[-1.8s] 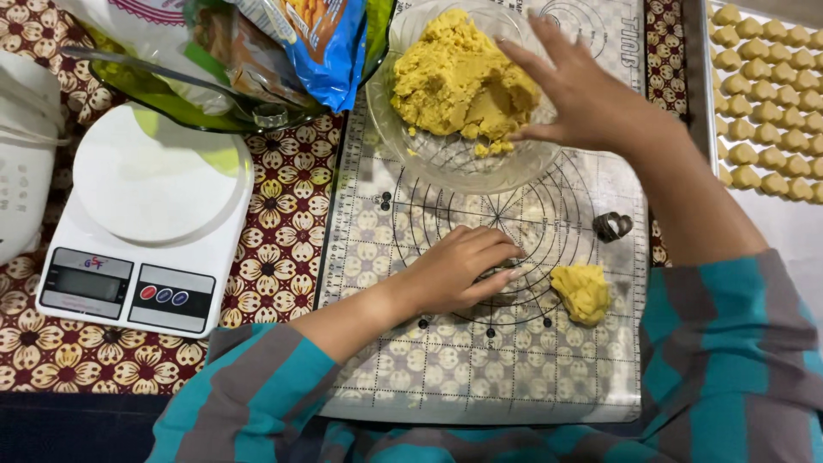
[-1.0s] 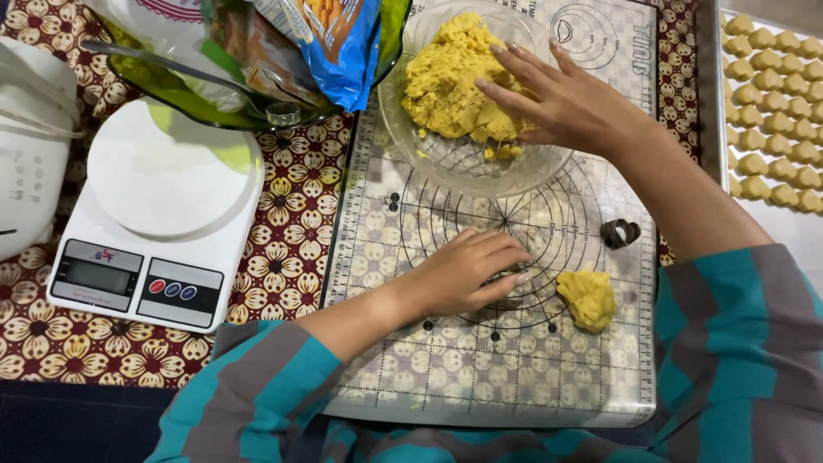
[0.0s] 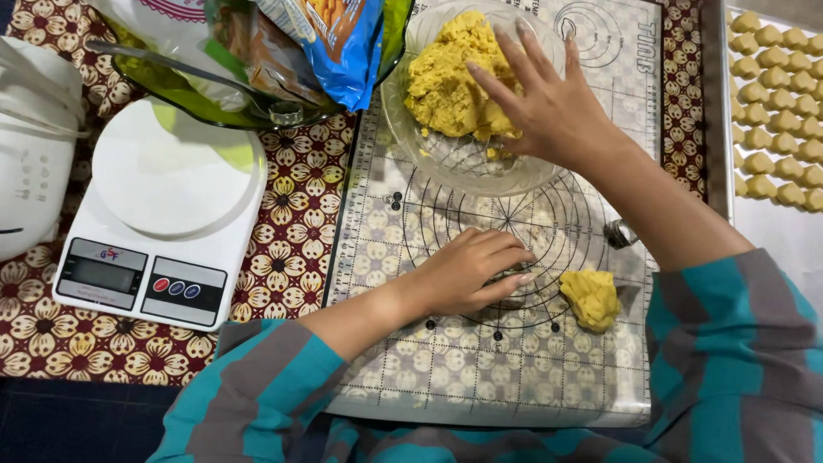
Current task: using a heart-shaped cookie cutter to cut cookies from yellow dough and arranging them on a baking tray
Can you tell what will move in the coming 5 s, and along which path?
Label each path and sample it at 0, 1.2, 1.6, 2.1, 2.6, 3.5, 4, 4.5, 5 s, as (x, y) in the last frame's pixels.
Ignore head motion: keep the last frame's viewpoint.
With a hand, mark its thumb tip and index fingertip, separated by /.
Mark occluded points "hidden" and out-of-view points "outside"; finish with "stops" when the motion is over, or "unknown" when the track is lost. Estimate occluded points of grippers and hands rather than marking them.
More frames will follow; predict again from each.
crumbly handful of yellow dough: hidden hidden hidden hidden hidden hidden (527, 84) (526, 111) (519, 111)
left hand: (522, 282)/(533, 260) (521, 283)/(533, 261) (520, 283)/(533, 262) (501, 198)/(515, 218) (502, 165)/(513, 165) (473, 194)/(490, 202) (475, 193)/(486, 203) (466, 194)/(487, 205) (467, 194)/(479, 207)
right hand: (501, 163)/(469, 62) (509, 151)/(469, 63) (518, 120)/(505, 44) (513, 133)/(496, 36) (517, 114)/(493, 47) (505, 157)/(477, 65) (501, 95)/(492, 54) (503, 161)/(497, 60) (517, 152)/(493, 72)

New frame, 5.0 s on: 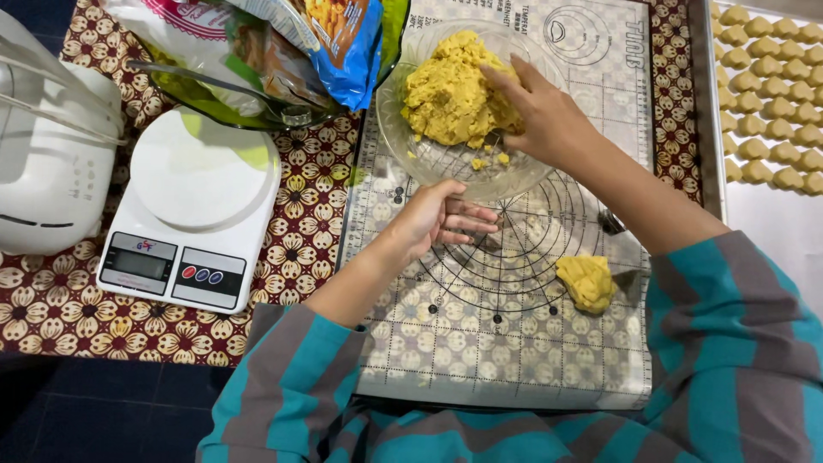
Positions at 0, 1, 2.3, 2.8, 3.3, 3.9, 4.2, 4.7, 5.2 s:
crumbly handful of yellow dough: (507, 105) (540, 72) (527, 64) (552, 45) (669, 176) hidden hidden hidden hidden
left hand: (461, 184)/(472, 196) (460, 183)/(475, 197) (461, 183)/(474, 196) (461, 183)/(473, 193) (465, 174)/(481, 188) (462, 181)/(479, 206) (468, 188)/(483, 212) (483, 205)/(492, 218) (496, 206)/(503, 222)
right hand: (507, 144)/(481, 70) (529, 106)/(507, 49) (499, 75)/(504, 56) (522, 40)/(526, 31) (675, 147)/(658, 125) (552, 290)/(570, 244) (574, 287)/(569, 251) (558, 303)/(561, 241) (578, 267)/(583, 204)

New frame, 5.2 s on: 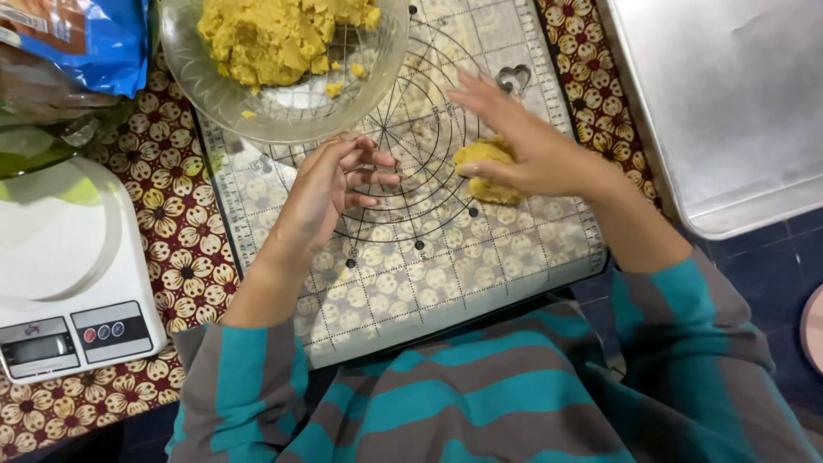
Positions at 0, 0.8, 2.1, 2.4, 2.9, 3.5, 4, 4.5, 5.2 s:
small lump of yellow dough: (489, 171) (573, 145) (511, 202) (510, 203) (498, 214) (499, 194) (493, 178) (528, 167) (472, 188)
left hand: (353, 136)/(372, 149) (360, 147)/(379, 158) (372, 156)/(392, 164) (401, 180)/(416, 185) (454, 203)/(459, 191) (423, 186)/(430, 174) (421, 186)/(429, 176) (424, 191)/(431, 179) (395, 185)/(406, 169)
right hand: (464, 164)/(445, 91) (602, 93)/(583, 76) (512, 240)/(473, 203) (493, 249)/(483, 183) (468, 231)/(472, 191) (473, 188)/(457, 149) (455, 191)/(475, 143) (526, 132)/(502, 111) (428, 187)/(447, 120)

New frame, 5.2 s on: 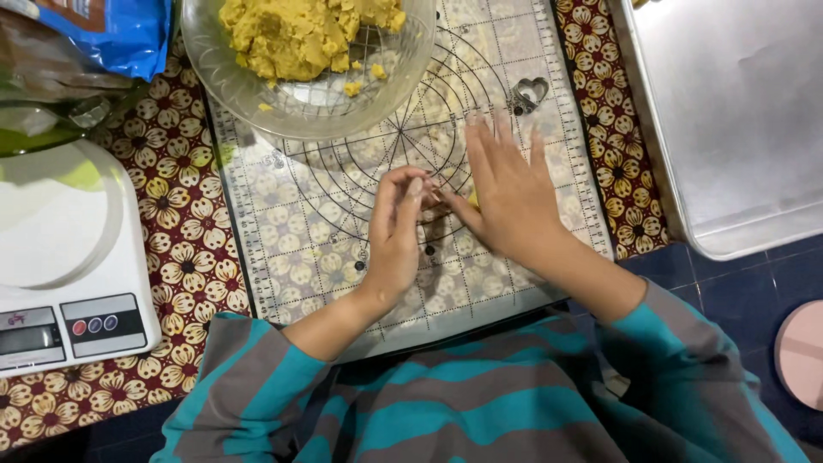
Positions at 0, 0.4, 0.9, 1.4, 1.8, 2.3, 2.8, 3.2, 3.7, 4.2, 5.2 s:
small lump of yellow dough: (489, 195) (529, 186) (521, 191) (513, 197) (513, 201) (514, 206) (524, 186) (518, 191) stops
heart-shaped metal cookie cutter: (529, 94) (529, 94) (529, 94) (529, 94) (529, 94) (529, 94) (529, 94) (529, 94) (560, 80) (569, 75) (569, 75)
left hand: (417, 188)/(427, 172) (415, 189)/(425, 171) (415, 189)/(425, 176) (416, 181)/(429, 168) (419, 192)/(433, 179) (421, 194)/(437, 181) (423, 196)/(440, 183) (421, 191)/(441, 182) (422, 192)/(445, 186) (421, 189)/(444, 183) (418, 187)/(440, 180)
right hand: (446, 192)/(470, 126) (479, 185)/(469, 145) (449, 156)/(456, 90) (474, 114)/(483, 54) (455, 160)/(468, 97) (431, 123)/(451, 54) (520, 48)/(494, 20) (461, 109)/(464, 48) (456, 92)/(468, 27) (437, 113)/(448, 46) (490, 118)/(501, 59)

